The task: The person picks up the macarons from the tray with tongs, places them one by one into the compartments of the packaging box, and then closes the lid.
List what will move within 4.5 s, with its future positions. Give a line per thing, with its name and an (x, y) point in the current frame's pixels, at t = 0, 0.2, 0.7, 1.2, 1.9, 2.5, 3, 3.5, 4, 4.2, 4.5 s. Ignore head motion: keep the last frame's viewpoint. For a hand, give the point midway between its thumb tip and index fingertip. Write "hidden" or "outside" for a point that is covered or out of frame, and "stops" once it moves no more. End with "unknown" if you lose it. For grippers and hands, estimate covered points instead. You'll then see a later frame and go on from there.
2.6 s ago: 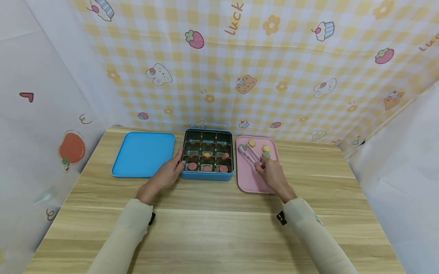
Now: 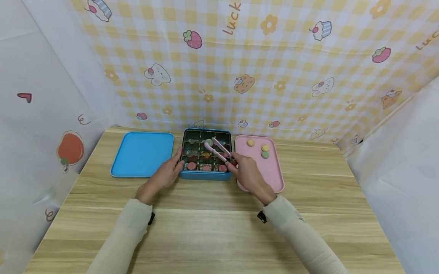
pink tongs: (220, 151) (216, 152) (209, 153) (203, 153) (201, 155) (223, 146) (242, 144) (251, 147) (258, 148) stops
green macaron: (209, 142) (205, 144) (198, 146) (193, 147) (193, 151) stops
right hand: (224, 163) (220, 165) (215, 165) (209, 166) (207, 166) (227, 159) (245, 156) (256, 159) (262, 160) stops

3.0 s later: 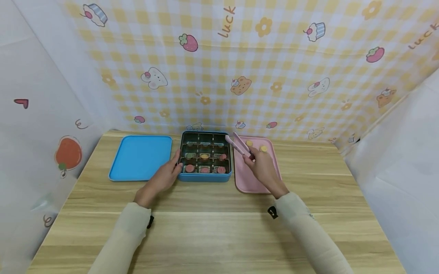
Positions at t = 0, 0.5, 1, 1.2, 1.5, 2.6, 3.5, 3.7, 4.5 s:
pink tongs: (239, 145) (249, 148) (256, 149) (256, 149) (256, 150) (255, 149) (243, 144) (240, 144) (229, 147)
yellow macaron: (249, 143) (249, 143) (249, 143) (249, 143) (250, 143) (248, 140) (235, 136) (231, 136) (221, 138)
right hand: (243, 157) (254, 160) (260, 161) (261, 161) (261, 161) (260, 161) (248, 157) (245, 157) (234, 158)

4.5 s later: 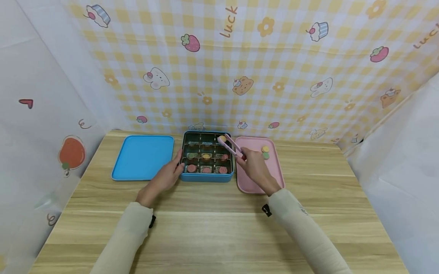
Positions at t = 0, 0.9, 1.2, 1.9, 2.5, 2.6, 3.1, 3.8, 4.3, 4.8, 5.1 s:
pink tongs: (231, 147) (229, 147) (230, 147) (232, 147) (247, 145) (250, 146) (265, 152) (274, 154) (273, 154) stops
right hand: (236, 158) (234, 158) (234, 158) (236, 158) (252, 158) (255, 158) (270, 164) (278, 166) stops

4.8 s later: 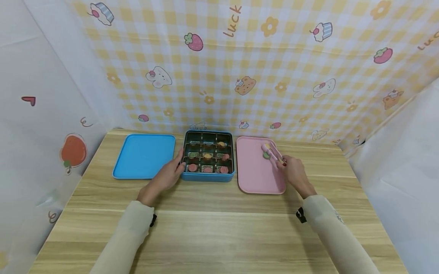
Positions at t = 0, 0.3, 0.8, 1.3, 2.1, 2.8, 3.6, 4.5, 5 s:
pink tongs: (274, 154) (272, 153) (267, 150) (257, 146) (240, 144) (226, 145) (221, 146) stops
yellow macaron: (268, 146) (265, 145) (259, 142) (249, 138) (231, 136) (217, 137) (212, 139) (212, 140) (208, 143)
right hand: (278, 165) (277, 165) (273, 163) (264, 160) (244, 157) (230, 157) (224, 158) stops

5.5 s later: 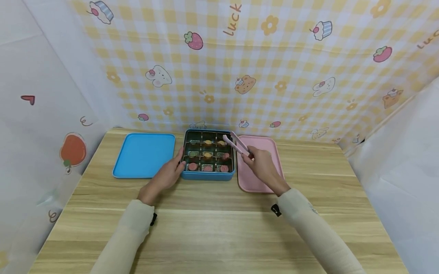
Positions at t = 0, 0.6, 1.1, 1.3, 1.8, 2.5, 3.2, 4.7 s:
pink tongs: (237, 145) (255, 152) (265, 156) (269, 157) (276, 160) (277, 162) (276, 162) (254, 145)
green macaron: (267, 154) (267, 154) (267, 154) (267, 154) (267, 154) (270, 154) (270, 154) (246, 136)
right hand: (242, 157) (260, 164) (270, 167) (274, 169) (282, 168) (282, 172) (282, 176) (260, 161)

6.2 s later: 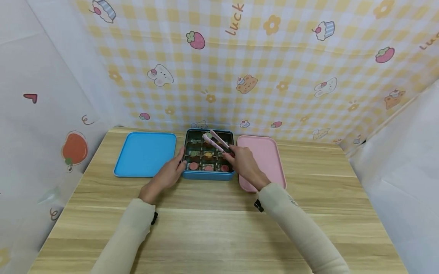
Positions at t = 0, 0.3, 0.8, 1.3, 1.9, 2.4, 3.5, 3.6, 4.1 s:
pink tongs: (217, 142) (213, 142) (210, 143) (208, 144) (207, 144) (216, 142) (244, 151) (246, 153) (255, 156)
green macaron: (209, 135) (204, 135) (201, 137) (199, 138) (195, 142) stops
right hand: (223, 156) (218, 156) (214, 157) (213, 157) (213, 157) (219, 156) (249, 166) (250, 167) (259, 171)

